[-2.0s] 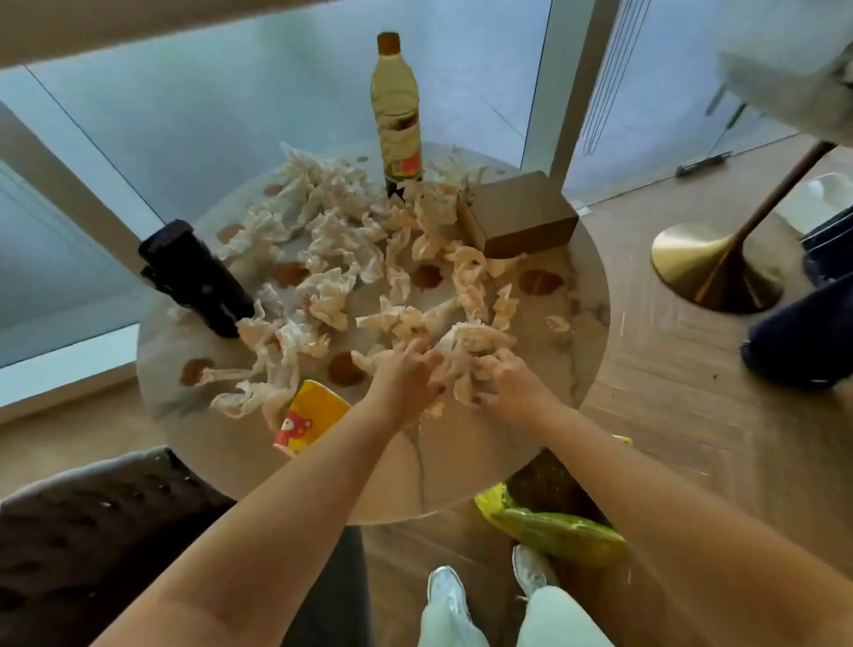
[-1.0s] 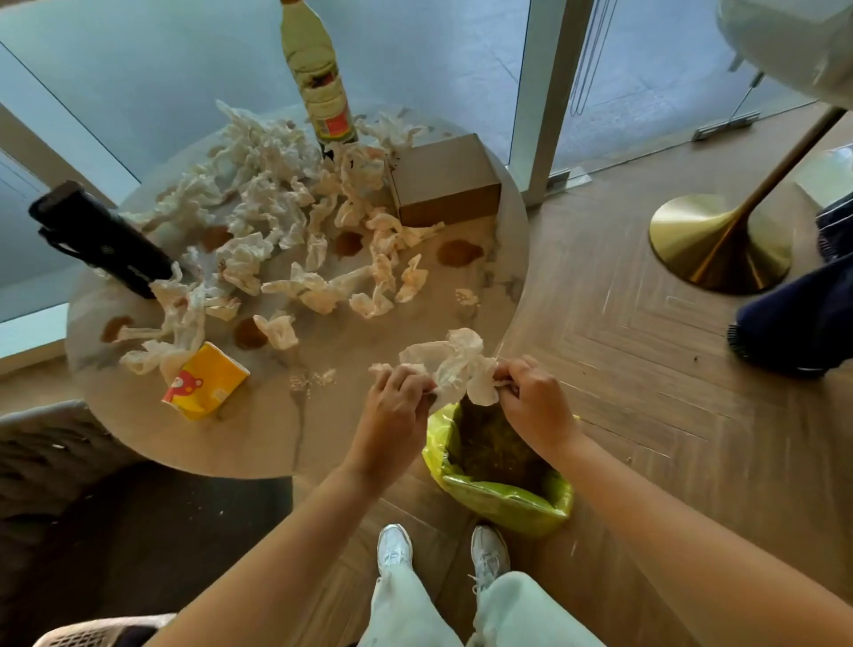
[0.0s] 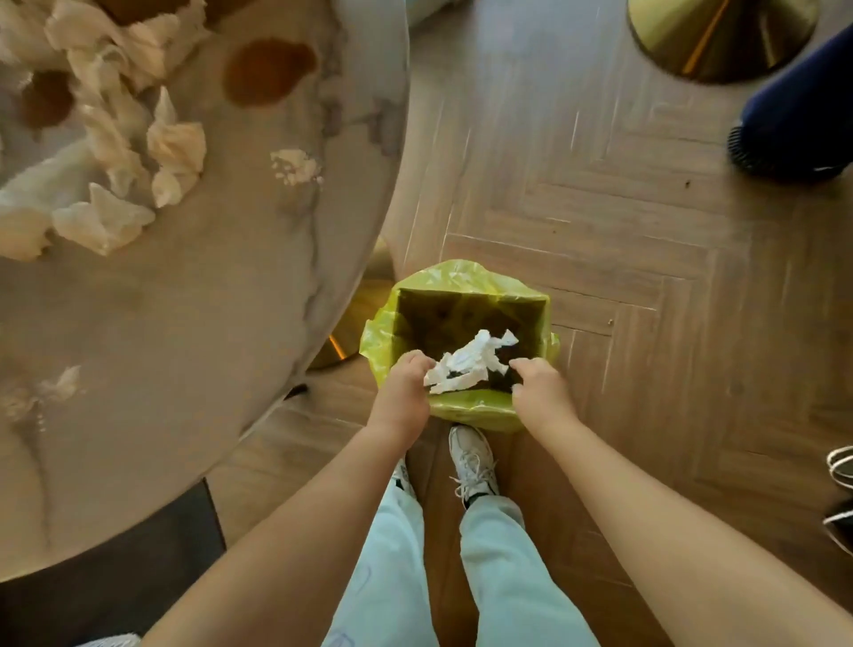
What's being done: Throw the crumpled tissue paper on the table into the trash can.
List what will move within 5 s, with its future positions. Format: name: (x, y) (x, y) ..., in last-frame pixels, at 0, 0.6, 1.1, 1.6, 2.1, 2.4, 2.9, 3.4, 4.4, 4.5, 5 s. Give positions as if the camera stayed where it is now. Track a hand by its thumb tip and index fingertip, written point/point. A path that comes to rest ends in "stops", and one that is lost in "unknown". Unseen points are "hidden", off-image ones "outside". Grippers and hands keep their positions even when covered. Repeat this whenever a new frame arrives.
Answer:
small crumpled white tissue: (101, 221) (101, 221) (101, 221) (138, 232) (399, 428) (433, 371) hidden hidden hidden hidden hidden
small crumpled white tissue: (175, 149) (175, 149) (175, 149) (307, 235) (438, 320) (510, 347) hidden hidden hidden hidden hidden
twisted white tissue strip: (51, 180) (51, 180) (51, 180) (51, 180) (51, 180) (51, 180) (51, 180) (51, 180) (20, 159) (17, 197) (53, 356)
twisted white tissue: (112, 147) (112, 147) (112, 147) (112, 147) (112, 147) (112, 147) (112, 147) (112, 147) (23, 84) (43, 117) (177, 250)
left hand: (409, 389)/(431, 363) (385, 406)/(394, 360) (122, 321)/(65, 258) (116, 252)/(128, 241) (399, 443)/(404, 421) (433, 399)/(431, 363) (403, 394)/(401, 354) (102, 257)/(79, 211) outside outside outside
right hand: (525, 382)/(509, 357) (469, 336)/(459, 318) (171, 227)/(142, 164) (182, 187)/(196, 181) (444, 350)/(440, 351) (511, 348)/(507, 332) (483, 318)/(468, 307) (188, 166)/(165, 125) (56, 66)/(73, 72) (86, 82)/(94, 81) (265, 248)/(239, 246)

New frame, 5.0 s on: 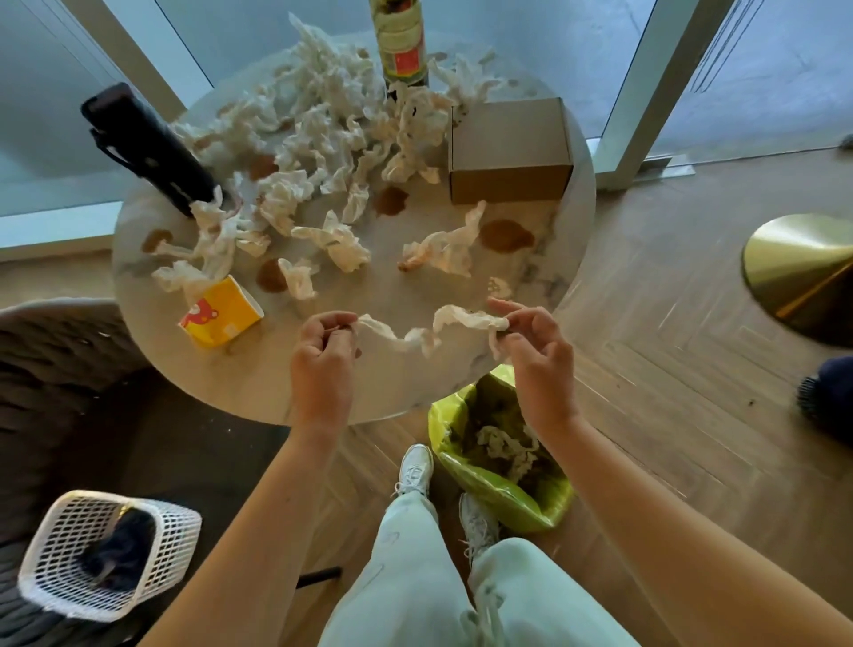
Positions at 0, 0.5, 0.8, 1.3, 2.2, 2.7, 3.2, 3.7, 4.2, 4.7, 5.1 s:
twisted white tissue strip: (396, 335) (498, 457) (503, 446) (523, 420) hidden hidden hidden hidden hidden hidden hidden
twisted white tissue: (467, 319) (564, 423) (557, 471) hidden hidden hidden hidden hidden hidden hidden hidden
pointed stained white tissue: (460, 240) (460, 240) (460, 240) (460, 240) (464, 221) (436, 219) (477, 435) (528, 430) hidden hidden hidden
crumpled stained white tissue: (425, 252) (425, 252) (425, 252) (425, 252) (443, 245) (442, 263) (523, 436) (556, 457) hidden hidden hidden
left hand: (343, 329)/(355, 316) (461, 423)/(471, 420) (487, 438)/(492, 432) (501, 434)/(506, 416) (425, 246)/(418, 224) (397, 237)/(402, 230) (445, 420)/(449, 426) (505, 437)/(508, 430) (496, 429)/(506, 414) (335, 360)/(340, 339) (306, 284)/(298, 262)
right hand: (500, 334)/(494, 330) (593, 442)/(587, 441) (572, 476)/(560, 468) (564, 475)/(561, 449) (458, 251)/(459, 237) (453, 264)/(450, 262) (530, 442)/(531, 427) (568, 466)/(563, 447) (563, 434)/(553, 416) (408, 334)/(397, 316) (343, 268)/(350, 241)

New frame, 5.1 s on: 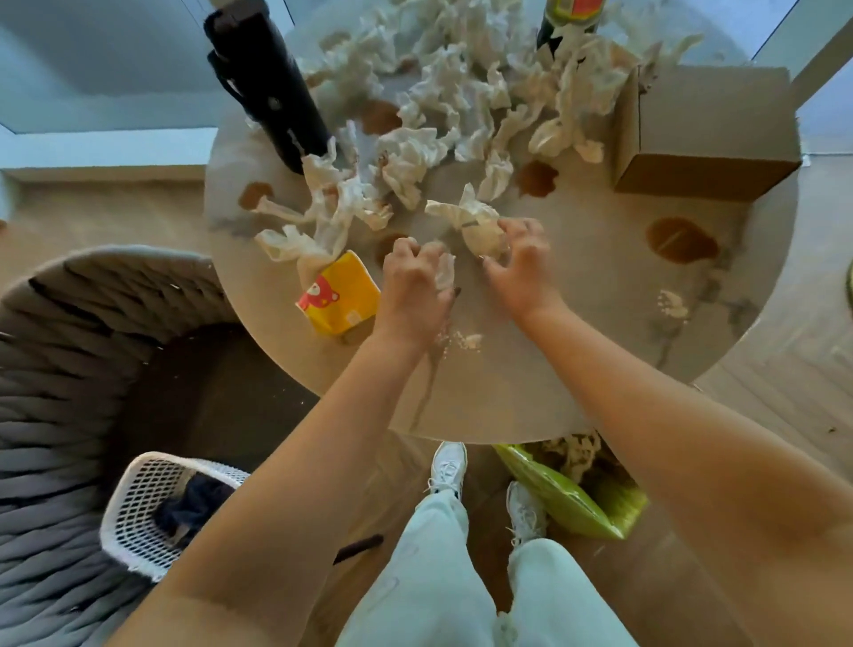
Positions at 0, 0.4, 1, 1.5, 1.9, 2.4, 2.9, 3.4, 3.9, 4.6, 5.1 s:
small folded white tissue: (444, 271) (453, 268) (635, 415) (649, 450) hidden hidden hidden hidden hidden hidden hidden
stained white tissue wad: (484, 237) (499, 259) (662, 411) (669, 484) hidden hidden hidden hidden hidden hidden hidden
small twisted white tissue: (460, 209) (460, 209) (460, 209) (460, 209) (460, 209) (460, 209) (475, 204) (465, 192) (537, 246) (620, 481) hidden
long twisted white tissue: (501, 152) (501, 152) (501, 152) (501, 152) (501, 152) (501, 152) (500, 151) (506, 147) (610, 205) (682, 499) hidden
left hand: (448, 274)/(439, 246) (447, 291)/(463, 286) (657, 433)/(668, 428) (651, 479)/(658, 456) (644, 464)/(652, 444) (532, 314)/(540, 293) (469, 216)/(473, 190) (449, 210)/(457, 199) (522, 267)/(526, 248) (632, 481)/(620, 475) (609, 449)/(593, 432)
right hand: (487, 259)/(497, 226) (519, 262)/(518, 256) (698, 432)/(706, 427) (703, 498)/(696, 473) (714, 471)/(700, 449) (625, 312)/(608, 291) (500, 181)/(498, 152) (496, 175)/(488, 176) (610, 246)/(602, 243) (696, 510)/(680, 497) (681, 496)/(668, 468)

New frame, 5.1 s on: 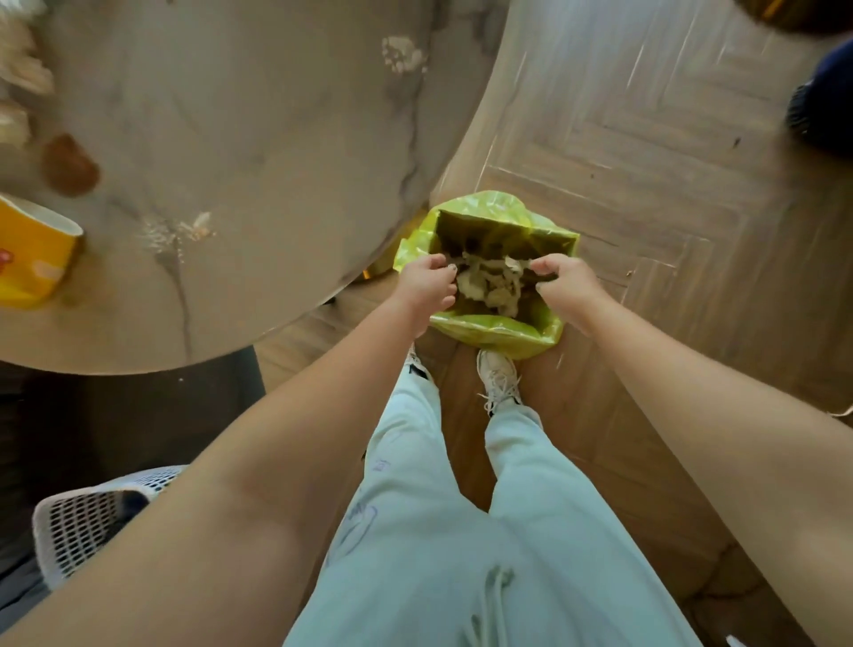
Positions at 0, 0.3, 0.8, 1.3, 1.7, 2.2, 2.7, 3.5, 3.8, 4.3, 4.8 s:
curled crumpled white tissue: outside outside outside outside outside outside (451, 96) (523, 261) hidden hidden hidden
left hand: (453, 271)/(442, 263) (443, 269)/(445, 261) (298, 102)/(314, 83) outside outside outside (393, 169)/(388, 129) (487, 275)/(487, 256) (490, 263)/(493, 246) (340, 50)/(341, 10) outside
right hand: (545, 282)/(529, 261) (535, 261)/(516, 241) (394, 10)/outside outside outside outside (531, 127)/(526, 112) (566, 288)/(566, 263) (577, 261)/(567, 241) outside outside

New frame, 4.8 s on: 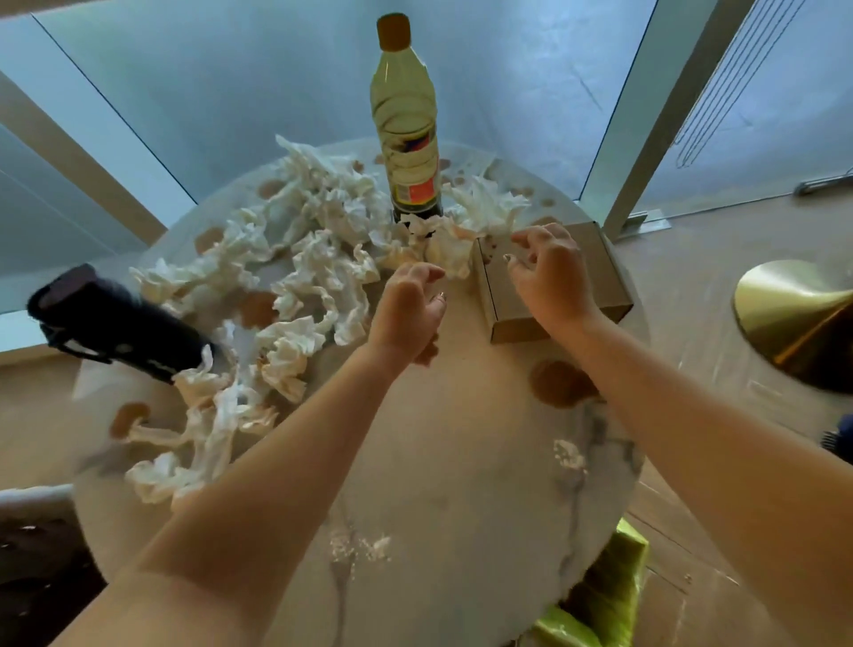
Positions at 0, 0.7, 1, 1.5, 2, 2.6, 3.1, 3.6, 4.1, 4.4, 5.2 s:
long crumpled white tissue: (450, 240) (463, 227) (479, 225) (636, 534) (635, 614) hidden hidden hidden hidden hidden hidden
long creased white tissue: hidden hidden hidden hidden hidden hidden hidden (480, 204) (481, 228) (487, 193) outside
thin crumpled white tissue: hidden hidden hidden hidden hidden hidden hidden (505, 216) (495, 220) (496, 217) (702, 585)
left hand: (437, 296)/(436, 271) (431, 237)/(435, 239) (425, 262)/(424, 254) (569, 597)/(578, 591) (601, 640)/(616, 608) (603, 623)/(603, 590) (607, 514)/(615, 486) (461, 250)/(468, 228) (485, 202)/(490, 202) (475, 173)/(483, 164) (677, 589)/(697, 571)
right hand: (510, 256)/(516, 233) (520, 215)/(506, 215) (546, 240)/(535, 232) (714, 631)/(707, 617) outside (653, 638)/(641, 606) (673, 473)/(654, 445) (541, 220)/(541, 200) (503, 221)/(502, 220) (511, 202)/(505, 203) (722, 572)/(709, 554)

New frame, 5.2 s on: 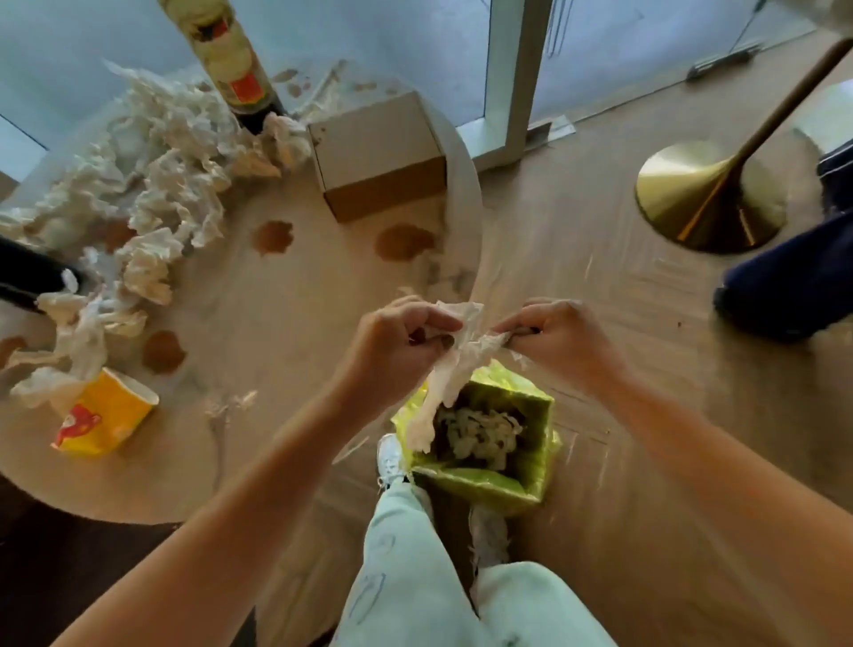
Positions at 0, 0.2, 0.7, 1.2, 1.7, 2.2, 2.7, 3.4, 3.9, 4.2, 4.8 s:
long creased white tissue: (441, 376) (490, 411) (459, 434) (481, 447) hidden hidden hidden hidden hidden hidden hidden
thin crumpled white tissue: (482, 348) (522, 415) (515, 439) hidden hidden hidden hidden hidden hidden hidden hidden
loosely crumpled white tissue: (310, 94) (310, 94) (310, 94) (310, 94) (310, 94) (310, 94) (317, 109) (303, 65) (459, 321) (513, 430) hidden
left hand: (447, 345)/(457, 326) (476, 427)/(496, 411) (453, 440)/(457, 405) (470, 427)/(472, 409) (392, 279)/(405, 243) (272, 126)/(277, 99) (288, 126)/(298, 126) (247, 85)/(256, 76) (438, 334)/(425, 331) (480, 425)/(483, 428) (452, 439)/(473, 428)
right hand: (501, 337)/(491, 327) (560, 411)/(545, 406) (548, 447)/(531, 425) (549, 450)/(532, 431) (487, 239)/(479, 223) (348, 71)/(344, 57) (324, 108)/(342, 103) (309, 41)/(321, 48) (479, 305)/(481, 306) (529, 417)/(522, 413) (535, 438)/(521, 415)

